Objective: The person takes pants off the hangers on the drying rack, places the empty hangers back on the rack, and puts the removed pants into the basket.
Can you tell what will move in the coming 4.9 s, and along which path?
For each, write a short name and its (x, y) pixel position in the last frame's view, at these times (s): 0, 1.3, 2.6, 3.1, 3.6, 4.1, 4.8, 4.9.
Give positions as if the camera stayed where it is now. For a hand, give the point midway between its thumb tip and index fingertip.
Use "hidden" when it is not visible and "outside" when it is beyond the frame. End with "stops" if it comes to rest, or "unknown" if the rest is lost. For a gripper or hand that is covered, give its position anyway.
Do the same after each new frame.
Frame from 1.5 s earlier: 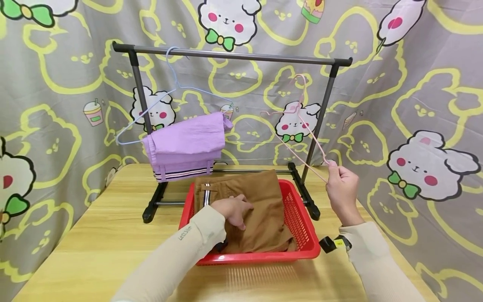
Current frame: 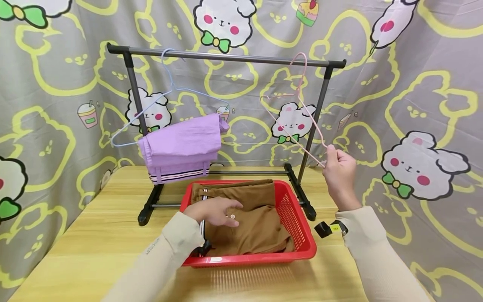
left hand: (240, 218) (186, 206) (182, 216) stops
right hand: (332, 155) (320, 143) (315, 142) (317, 143) (323, 144) (326, 155) (319, 187) (320, 190)

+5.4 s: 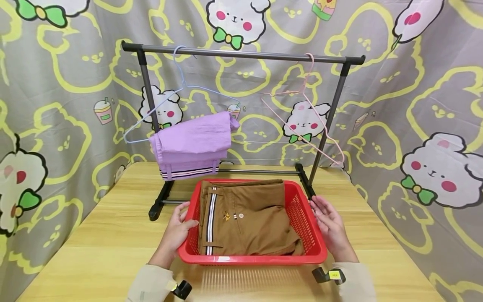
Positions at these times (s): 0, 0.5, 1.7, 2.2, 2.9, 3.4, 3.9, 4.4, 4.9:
left hand: (192, 213) (192, 212) (162, 168) (151, 147) (140, 122) (141, 114) (150, 124) (149, 121) (148, 119)
right hand: (318, 205) (309, 210) stops

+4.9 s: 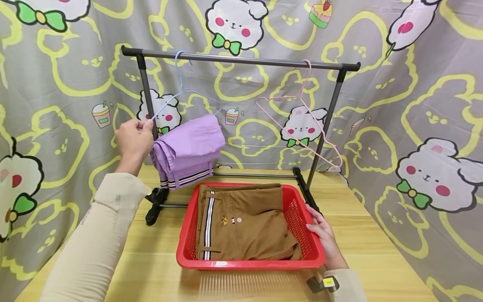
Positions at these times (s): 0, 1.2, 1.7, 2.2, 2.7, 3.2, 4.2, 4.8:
light blue hanger: (182, 102) (180, 98) (181, 97) (180, 94) (180, 92) (181, 92) (187, 97) (192, 99)
left hand: (147, 123) (141, 118) (141, 115) (140, 114) (139, 113) (138, 115) (141, 121) (143, 122)

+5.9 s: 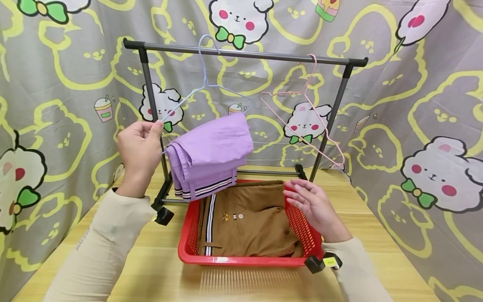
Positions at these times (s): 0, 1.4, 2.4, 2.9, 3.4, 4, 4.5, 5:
light blue hanger: (206, 97) (230, 100) (229, 98) (230, 101) (229, 108) (233, 111) (234, 115) (235, 116)
purple pants: (209, 156) (231, 158) (233, 157) (231, 159) (227, 160) (227, 162) (228, 163) (232, 162)
left hand: (159, 125) (183, 131) (184, 130) (184, 134) (185, 138) (190, 142) (193, 143) (193, 144)
right hand: (293, 184) (245, 185) (249, 172) (252, 168) (245, 162) (239, 160) (241, 165) (260, 159)

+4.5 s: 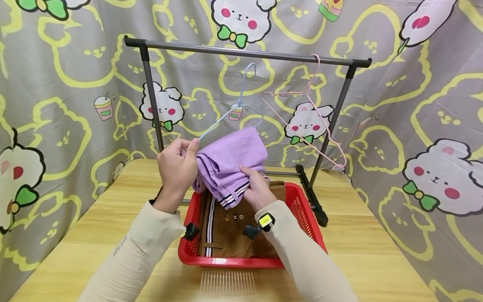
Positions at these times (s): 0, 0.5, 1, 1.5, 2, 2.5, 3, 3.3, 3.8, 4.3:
purple pants: (230, 164) (234, 163) (235, 162) (236, 162) (239, 162) (241, 161) (241, 160) (241, 158) (243, 155) (243, 153)
left hand: (195, 144) (195, 145) (195, 145) (196, 147) (197, 148) (195, 148) (195, 148) (193, 150) (196, 152) (196, 154)
right hand: (242, 165) (262, 160) (263, 158) (254, 155) (251, 158) (253, 157) (255, 153) (255, 150) (253, 147) (253, 145)

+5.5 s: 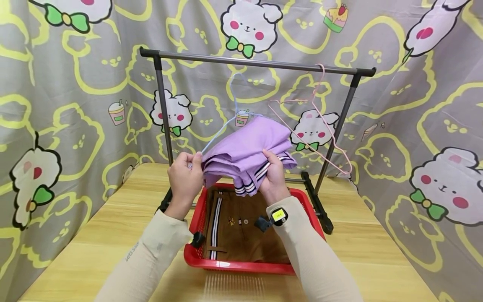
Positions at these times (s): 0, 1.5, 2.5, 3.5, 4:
light blue hanger: (235, 120) (234, 124) (221, 128) (216, 133) (216, 130)
purple pants: (249, 153) (249, 153) (248, 152) (253, 163) (246, 169)
left hand: (197, 158) (199, 160) (189, 160) (184, 161) (184, 159)
right hand: (262, 147) (263, 148) (268, 148) (269, 154) (263, 159)

